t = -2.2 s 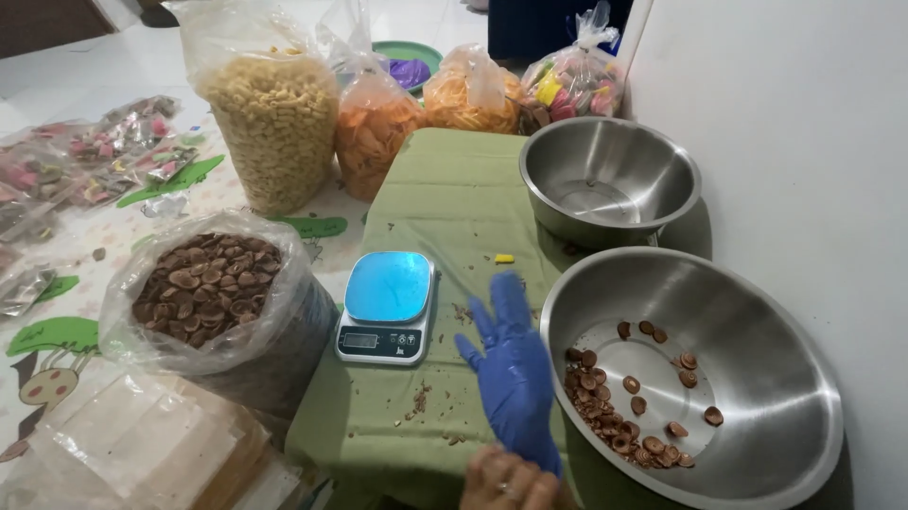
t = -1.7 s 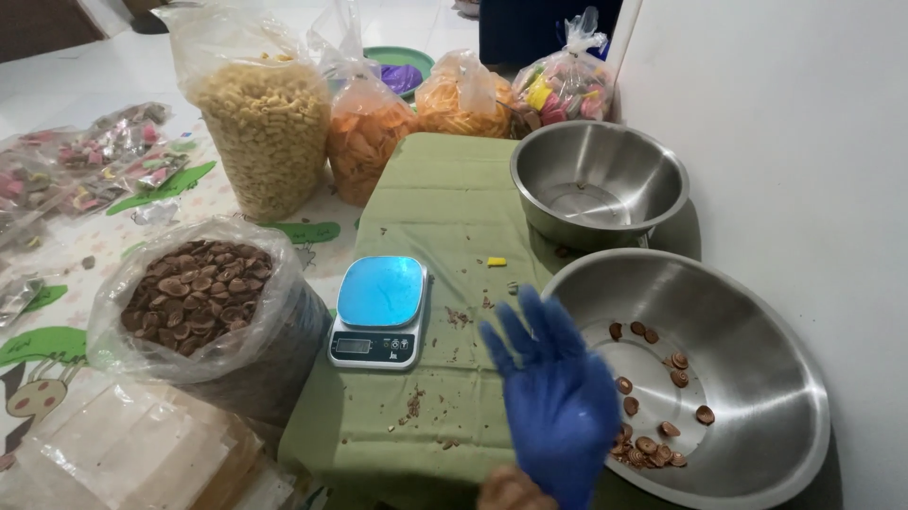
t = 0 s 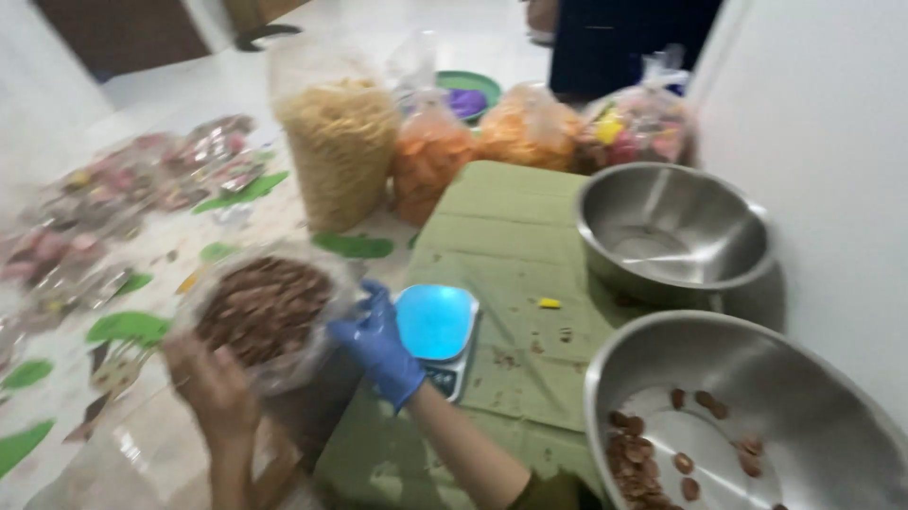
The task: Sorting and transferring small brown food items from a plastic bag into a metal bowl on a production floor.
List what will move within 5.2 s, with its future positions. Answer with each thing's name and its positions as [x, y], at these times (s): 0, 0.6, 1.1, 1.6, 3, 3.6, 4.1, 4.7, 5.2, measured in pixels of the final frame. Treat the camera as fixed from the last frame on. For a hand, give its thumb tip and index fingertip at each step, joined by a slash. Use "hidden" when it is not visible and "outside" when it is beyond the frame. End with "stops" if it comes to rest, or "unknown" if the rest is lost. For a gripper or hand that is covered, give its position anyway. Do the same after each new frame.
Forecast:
digital kitchen scale with blue top: [434, 334] [434, 334] [420, 330] [437, 330] [460, 338] stops
large steel bowl with brown snacks: [745, 425] [745, 425] [745, 425] [745, 425] [745, 425] [745, 425] [723, 440] [717, 449] [715, 452]
left hand: [220, 354]/[186, 334] [381, 420]/[365, 387] [400, 331]/[396, 314] [410, 298]/[396, 293] [432, 313]/[426, 303] [464, 407]/[463, 372] [481, 400]/[464, 359] [492, 402]/[460, 377] [483, 396]/[469, 386]
right hand: [337, 323]/[364, 285] [469, 454]/[455, 442] [479, 364]/[472, 353] [491, 320]/[481, 315] [487, 367]/[500, 341] outside outside outside/[630, 495] outside/[633, 498]

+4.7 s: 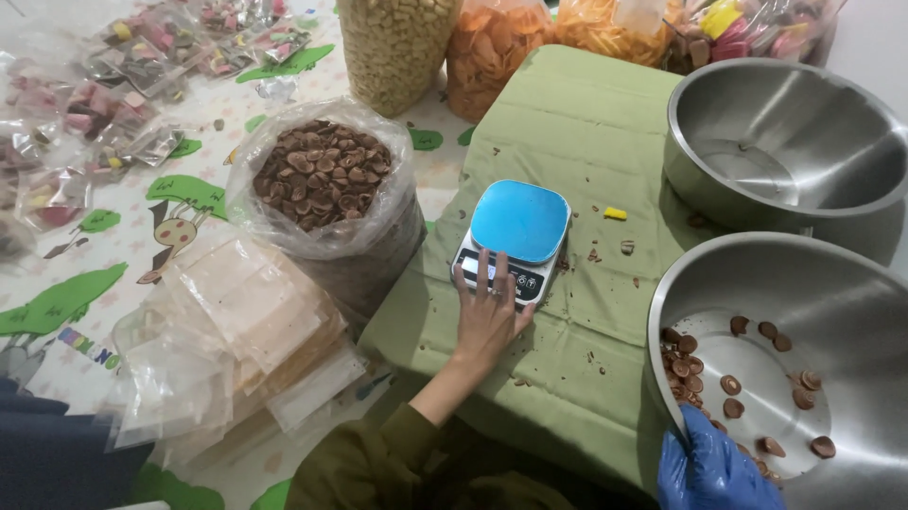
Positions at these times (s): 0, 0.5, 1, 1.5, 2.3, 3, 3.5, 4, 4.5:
large steel bowl with brown snacks: [785, 371] [782, 374] [778, 369] [773, 375] [791, 362] [812, 354] [734, 334] [718, 328] [716, 326]
left hand: [536, 308]/[505, 281] [528, 301]/[514, 291] [533, 305]/[526, 286] [545, 312]/[528, 289] [546, 312]/[520, 269] [523, 312]/[516, 274] [524, 328]/[525, 298] [497, 324]/[500, 290] [515, 325]/[532, 274]
right hand: [679, 419]/[680, 405] [680, 420]/[683, 407] [679, 420]/[684, 408] [679, 426]/[688, 410] [700, 461]/[704, 416] [737, 447]/[755, 416] [688, 447]/[672, 424] [664, 427]/[655, 419] [661, 429]/[655, 413]

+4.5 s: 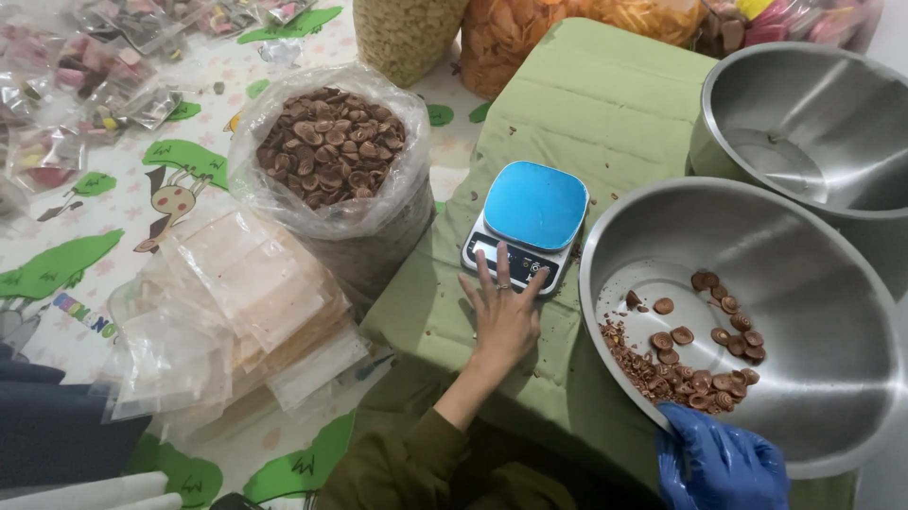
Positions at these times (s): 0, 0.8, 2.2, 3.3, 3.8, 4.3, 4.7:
large steel bowl with brown snacks: [741, 326] [712, 322] [712, 322] [712, 322] [706, 354] [541, 281] [542, 257]
left hand: [524, 311]/[547, 260] [385, 312]/[372, 284] [369, 319]/[367, 297] [580, 370]/[551, 342] [584, 399]/[587, 395] [468, 370]/[474, 353] [463, 344]/[458, 328]
right hand: [673, 427]/[669, 410] [394, 220]/[371, 188] [348, 88]/[375, 95] [696, 292]/[693, 288] [675, 287]/[666, 262] [385, 165]/[375, 140] [336, 229]/[304, 154]

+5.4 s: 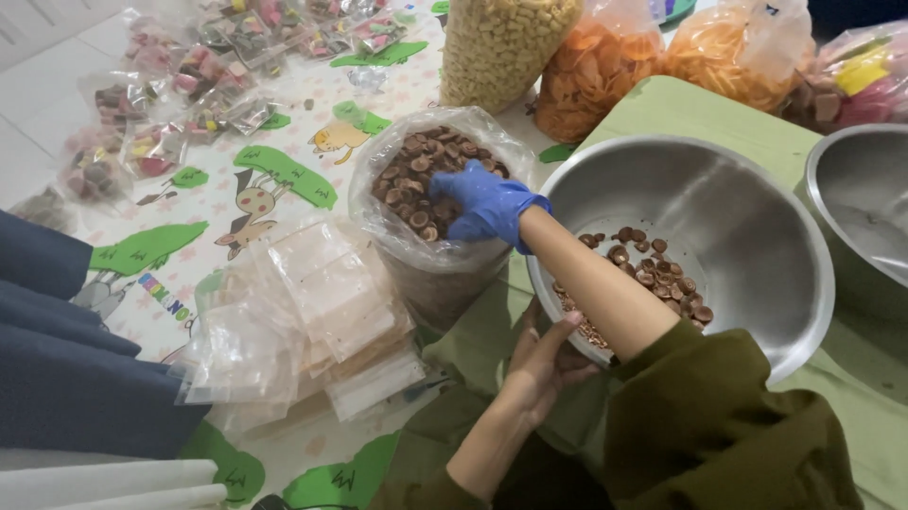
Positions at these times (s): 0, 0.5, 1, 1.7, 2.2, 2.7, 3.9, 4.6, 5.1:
left hand: [578, 311]/[534, 297] [586, 299]/[538, 262] [578, 332]/[543, 297] [600, 332]/[597, 348] [590, 345]/[582, 364] [596, 345]/[598, 346] [585, 348]/[588, 347] [591, 338]/[588, 351] [594, 346]/[598, 347]
right hand: [443, 235]/[428, 201] [447, 167]/[447, 147] [602, 172]/[598, 163] [443, 210]/[424, 161] [430, 230]/[418, 201] [490, 138]/[505, 140] [423, 236]/[399, 182] [475, 131]/[481, 129] [612, 242]/[616, 219]

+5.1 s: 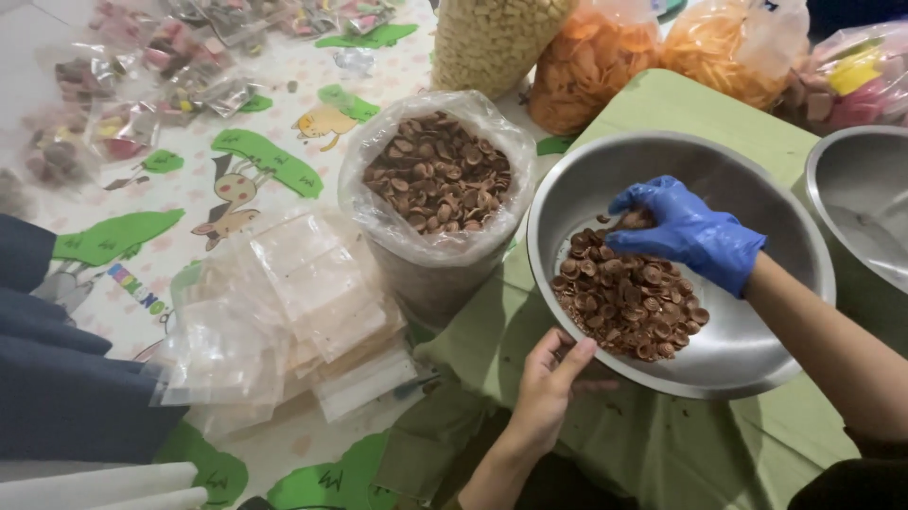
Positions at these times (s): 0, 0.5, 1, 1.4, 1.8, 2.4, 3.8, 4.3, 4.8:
large steel bowl with brown snacks: [680, 264] [698, 249] [692, 255] [697, 258] [689, 278] stops
left hand: [590, 341]/[594, 341] [584, 341]/[585, 344] [584, 335]/[577, 350] [585, 326]/[578, 332] [578, 361]/[573, 330] [402, 189]/[331, 158] [407, 240]/[347, 180] stops
right hand: [609, 235]/[613, 212] [428, 224]/[414, 132] [437, 240]/[408, 173] [443, 228]/[425, 191] [453, 157]/[464, 133] [606, 214]/[607, 189] [422, 239]/[407, 176] [430, 217]/[419, 177] [447, 167]/[446, 153]

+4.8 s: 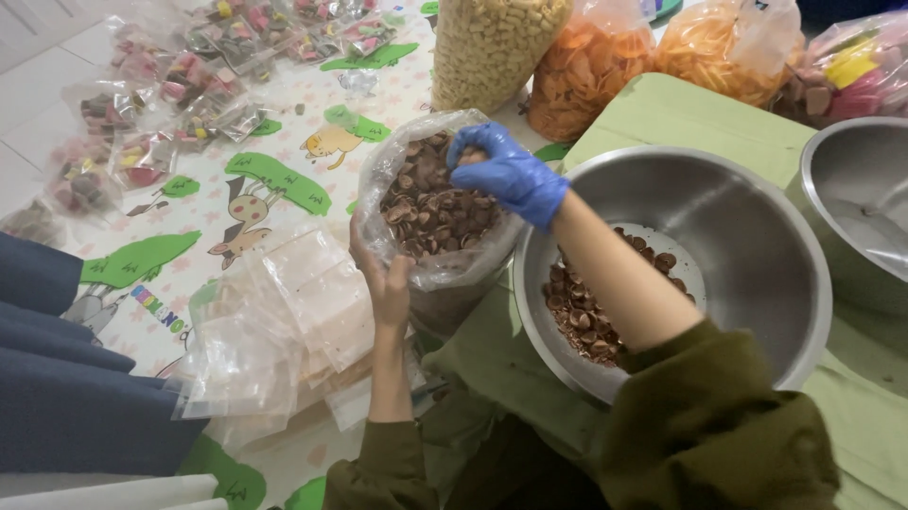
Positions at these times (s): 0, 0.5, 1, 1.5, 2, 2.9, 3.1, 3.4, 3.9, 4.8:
clear plastic bag of brown snacks: [438, 210] [446, 210] [443, 208] [448, 220] [449, 221] [443, 222] [448, 223] [446, 234] [435, 244] [404, 311]
left hand: [411, 260]/[355, 204] [412, 259]/[355, 206] [412, 262]/[357, 209] [414, 281]/[357, 227] [412, 284]/[357, 231] [407, 284]/[358, 232] [404, 287]/[356, 235] [405, 309]/[357, 252] [380, 216]/[339, 190] [314, 349]/[306, 329]
right hand: [447, 186]/[445, 172] [604, 238]/[605, 221] [449, 219]/[449, 161] [460, 272]/[441, 216] [445, 227]/[441, 210] [484, 210]/[475, 185] [420, 256]/[407, 187] [403, 295]/[392, 210] [404, 307]/[384, 234] [411, 362]/[360, 324]

